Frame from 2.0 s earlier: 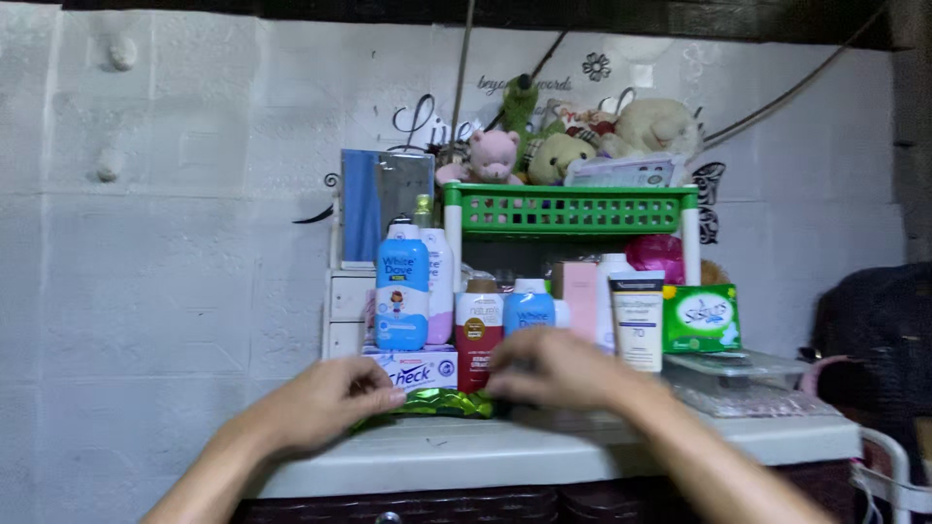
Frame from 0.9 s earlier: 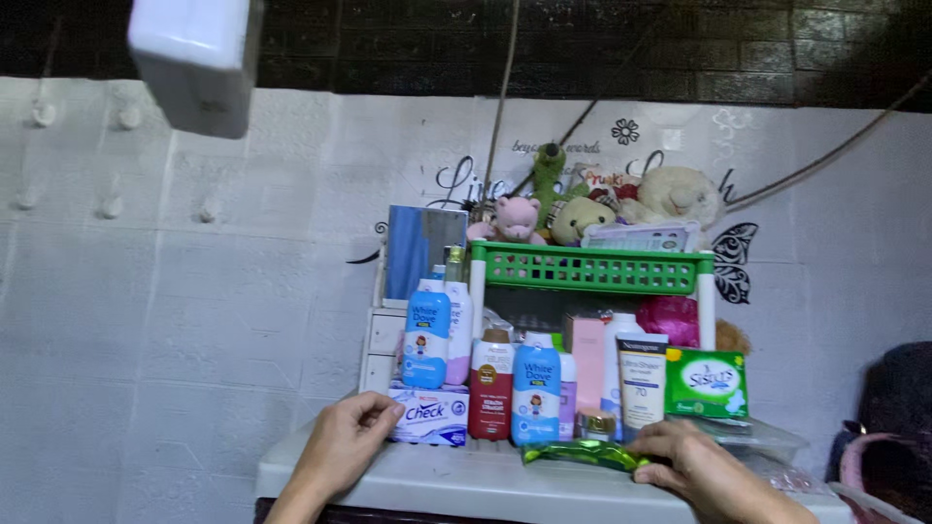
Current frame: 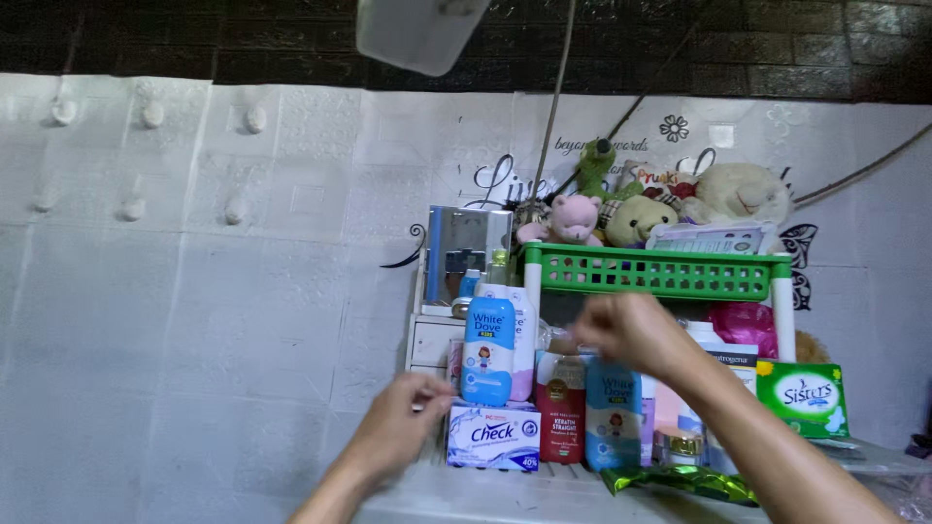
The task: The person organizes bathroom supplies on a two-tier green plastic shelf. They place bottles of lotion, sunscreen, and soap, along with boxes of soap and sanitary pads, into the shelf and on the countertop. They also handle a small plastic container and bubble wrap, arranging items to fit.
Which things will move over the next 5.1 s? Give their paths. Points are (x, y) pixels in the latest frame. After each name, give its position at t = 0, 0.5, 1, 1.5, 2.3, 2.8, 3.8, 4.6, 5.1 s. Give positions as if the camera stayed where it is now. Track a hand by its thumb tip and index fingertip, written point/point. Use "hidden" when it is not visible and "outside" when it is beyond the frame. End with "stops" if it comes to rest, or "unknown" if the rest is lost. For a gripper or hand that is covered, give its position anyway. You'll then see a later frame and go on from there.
green Sisters sanitary pad pack: (801, 399) (801, 399) (801, 399) (801, 399) (828, 385) (908, 313) (643, 462) (622, 466) (622, 459)
clear plastic lidded container: (874, 463) (874, 463) (874, 463) (874, 463) (874, 463) (874, 463) (874, 463) (871, 442) (854, 431)
small white and blue sachets: hidden hidden hidden hidden hidden (873, 419) (873, 419) (873, 419) (857, 397)
left hand: (448, 401)/(446, 399) (476, 282)/(457, 264) (490, 315)/(467, 297) (602, 275)/(572, 229) (817, 392)/(802, 333) (778, 345)/(755, 292) (698, 468)/(679, 382) (685, 389)/(650, 347) (713, 370)/(676, 338)
right hand: (571, 335)/(589, 341) (521, 281)/(514, 255) (543, 324)/(538, 302) (830, 381)/(835, 340) (845, 387)/(845, 358) (909, 319)/(931, 298) (866, 376)/(868, 384) (861, 406)/(886, 424) (859, 403)/(860, 413)

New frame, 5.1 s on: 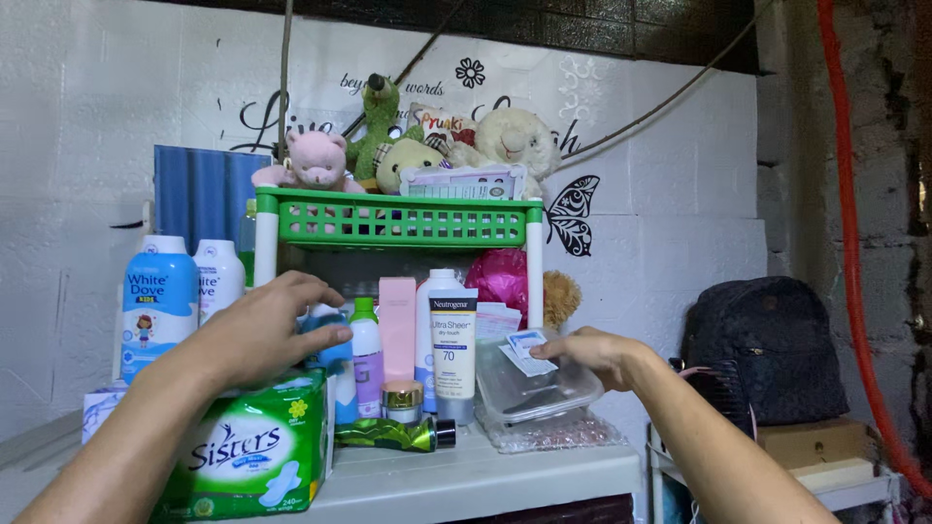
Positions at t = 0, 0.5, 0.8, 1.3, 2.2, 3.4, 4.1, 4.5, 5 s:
clear plastic lidded container: (536, 381) (539, 389) (550, 401) (544, 387) (574, 392) (554, 405) (543, 402) (537, 401) (546, 397)
small white and blue sachets: (529, 351) (533, 372) (533, 372) (533, 372) (558, 335) (662, 404) hidden hidden (654, 391)
left hand: (349, 338)/(337, 305) (439, 375)/(438, 340) (515, 422)/(511, 391) (526, 423)/(511, 403) (592, 412)/(561, 388) (605, 404)/(572, 379) (596, 398)/(554, 389) (597, 381)/(574, 377) (563, 383)/(598, 368)
right hand: (537, 356)/(555, 363) (540, 344)/(560, 352) (518, 384)/(520, 376) (581, 378)/(587, 385) (568, 338)/(544, 315) (675, 409)/(663, 395) (637, 431)/(607, 396) (637, 435)/(606, 387) (664, 406)/(628, 373)

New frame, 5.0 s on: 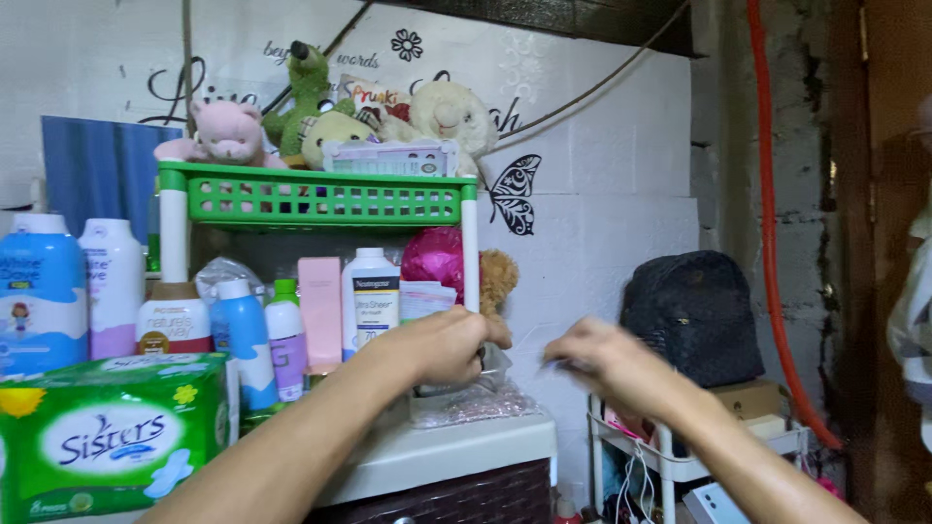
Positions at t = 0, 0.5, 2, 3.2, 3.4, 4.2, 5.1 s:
clear plastic lidded container: (463, 376) (452, 378) (477, 370) (467, 357) (479, 345) (349, 169) outside
bubble wrap packet: (473, 406) (473, 406) (473, 406) (482, 415) (487, 410) (289, 301) outside
small white and blue sachets: (555, 362) (473, 349) hidden (461, 363) (464, 353) (253, 188) outside
left hand: (471, 360)/(506, 343) (458, 371)/(495, 331) (466, 394)/(480, 357) (453, 360)/(437, 362) (447, 342)/(401, 342) (320, 164)/(340, 154) outside
right hand: (566, 377)/(533, 347) (499, 355)/(485, 340) (516, 351)/(505, 343) (507, 348)/(506, 326) (508, 343)/(495, 311) (380, 172)/(407, 85) outside

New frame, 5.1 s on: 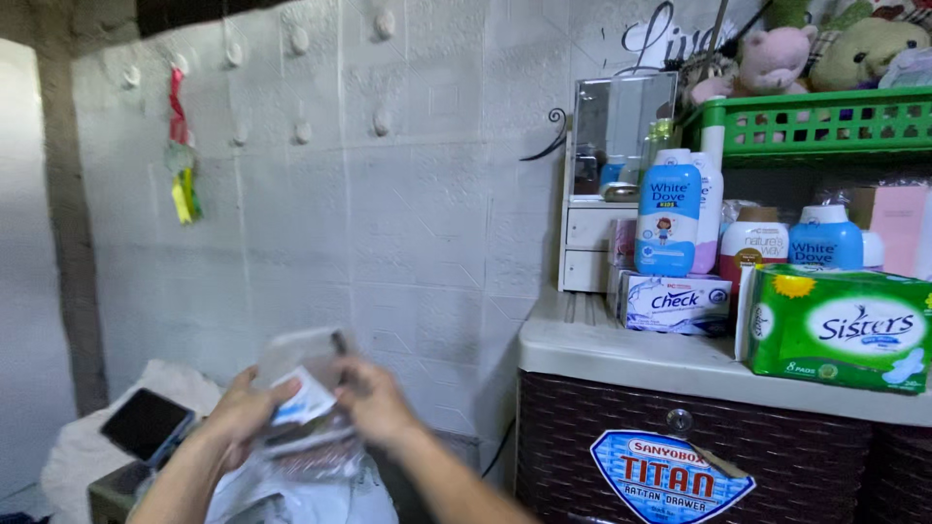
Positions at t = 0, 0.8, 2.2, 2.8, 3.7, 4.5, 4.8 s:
left hand: (295, 380)/(263, 373) (286, 379)/(248, 322) outside/(894, 216) outside/(916, 150) outside outside outside
right hand: (334, 392)/(334, 365) (251, 480)/(258, 418) outside outside outside outside outside

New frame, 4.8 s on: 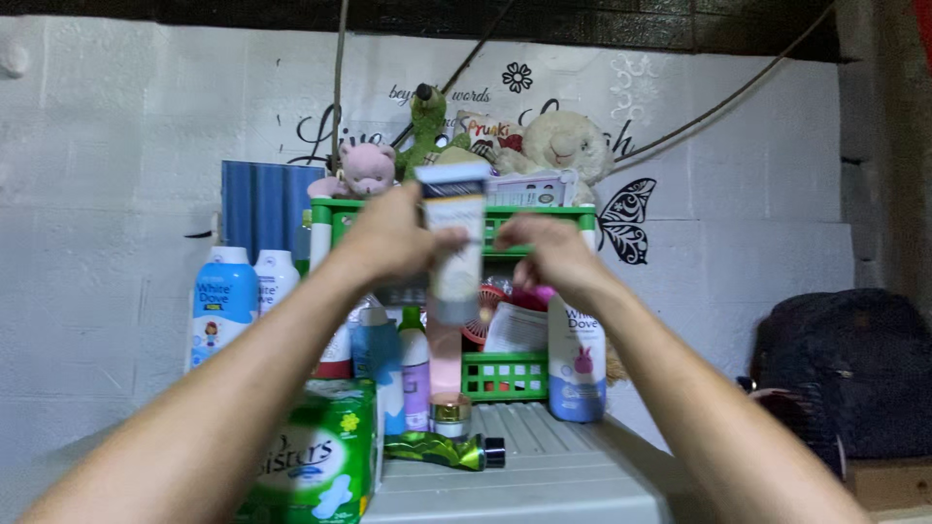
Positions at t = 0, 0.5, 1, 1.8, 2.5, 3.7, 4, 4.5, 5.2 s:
Neutrogena sunscreen tube: (454, 242) (381, 235) (443, 271) (603, 345) (591, 367) stops
tall pink box: (444, 357) (460, 343) (535, 352) (526, 363) stops
blue White Dove Kids bottle: (376, 367) (376, 367) (376, 367) (376, 367) hidden (393, 301) (447, 267) (488, 346) (535, 374)
left hand: (462, 241)/(430, 219) (381, 224)/(373, 223) (445, 258)/(434, 255) (582, 331)/(554, 287) (507, 286)/(471, 262) (300, 287)/(305, 268) (302, 291)/(307, 273) (281, 277)/(282, 256) (284, 276)/(290, 256)
right hand: (506, 232)/(495, 242) (459, 306)/(458, 284) (528, 307)/(515, 284) (610, 383)/(602, 371) (629, 300)/(638, 308) (392, 262)/(417, 259) (447, 232)/(461, 231) (475, 311)/(482, 307) (510, 321)/(505, 302)

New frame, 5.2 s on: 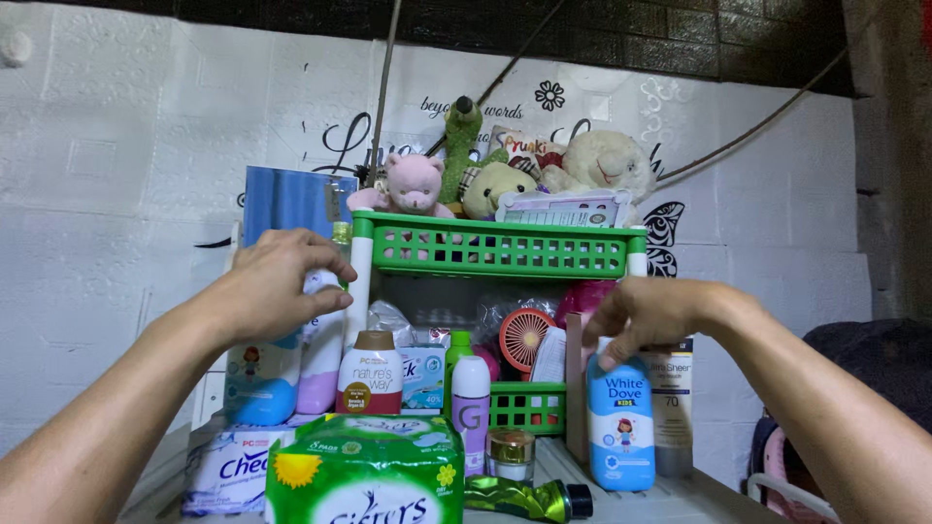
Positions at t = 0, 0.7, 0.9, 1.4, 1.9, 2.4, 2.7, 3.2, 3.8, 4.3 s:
blue White Dove Kids bottle: (620, 418) (610, 420) (610, 420) (610, 420) (610, 420) (610, 420) (619, 408) (548, 354) (538, 391) (545, 387)
small orange fan: (526, 338) (529, 356) (513, 350) (503, 346) (526, 342) (525, 330) stops
left hand: (348, 303)/(350, 279) (333, 289)/(336, 273) (333, 293)/(336, 277) (329, 296)/(331, 283) (307, 283)/(306, 274) (306, 290)/(304, 282) (310, 280)/(305, 275) (299, 287)/(294, 275) (300, 291)/(297, 270) (305, 288)/(298, 262)
right hand: (599, 360)/(584, 335) (532, 324)/(524, 324) (525, 342)/(513, 333) (527, 380)/(523, 369) (536, 348)/(522, 330) (530, 330)/(524, 310) (634, 390)/(594, 335) (560, 340)/(552, 305) (538, 372)/(516, 329) (533, 355)/(532, 337)

